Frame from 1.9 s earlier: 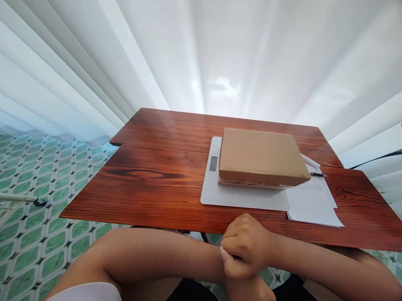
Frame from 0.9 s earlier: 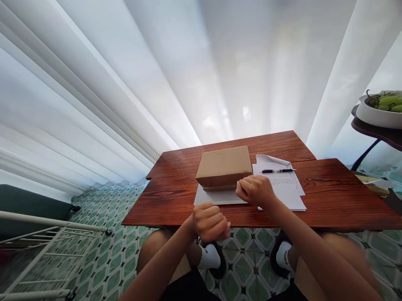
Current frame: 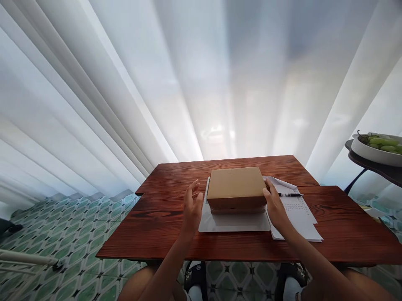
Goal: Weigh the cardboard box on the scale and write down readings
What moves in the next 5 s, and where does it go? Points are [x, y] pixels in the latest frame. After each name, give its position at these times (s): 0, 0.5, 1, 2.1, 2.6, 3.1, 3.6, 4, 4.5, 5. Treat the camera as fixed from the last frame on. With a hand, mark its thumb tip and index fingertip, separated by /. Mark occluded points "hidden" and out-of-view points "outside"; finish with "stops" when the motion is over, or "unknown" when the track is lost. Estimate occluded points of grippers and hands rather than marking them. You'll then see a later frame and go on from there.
brown cardboard box: [237, 189] [238, 189] [238, 189] [207, 183] [180, 183] [165, 195] [162, 198] [164, 200] [165, 201] [166, 198]
left hand: [200, 192]/[198, 182] [215, 195]/[208, 184] [215, 195]/[210, 185] [181, 190]/[179, 178] [155, 187]/[155, 180] [139, 193]/[137, 192] [139, 197]/[136, 195] [138, 202]/[134, 196] [137, 206]/[136, 194] [136, 202]/[142, 184]
right hand: [264, 188]/[266, 178] [265, 191]/[262, 182] [266, 191]/[263, 181] [232, 185]/[234, 174] [203, 181]/[207, 172] [185, 189]/[188, 182] [183, 193]/[185, 186] [184, 195]/[189, 187] [184, 196]/[190, 188] [195, 194]/[199, 184]

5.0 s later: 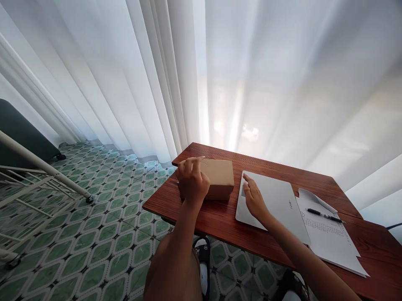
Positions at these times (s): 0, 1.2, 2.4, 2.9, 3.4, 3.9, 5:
black pen: [325, 216] [325, 216] [348, 209] [352, 208] [358, 219] [357, 220] [365, 237]
left hand: [196, 171]/[204, 157] [328, 255]/[333, 253] [338, 279]/[343, 273] [336, 279]/[340, 274] [337, 278]/[341, 273] [339, 277]/[340, 273] [339, 277]/[344, 269]
right hand: [244, 182]/[242, 174] [323, 208]/[317, 206] [338, 206]/[334, 207] [353, 201]/[342, 201] [334, 203]/[332, 210] [332, 204]/[332, 215] [332, 222]/[342, 235]

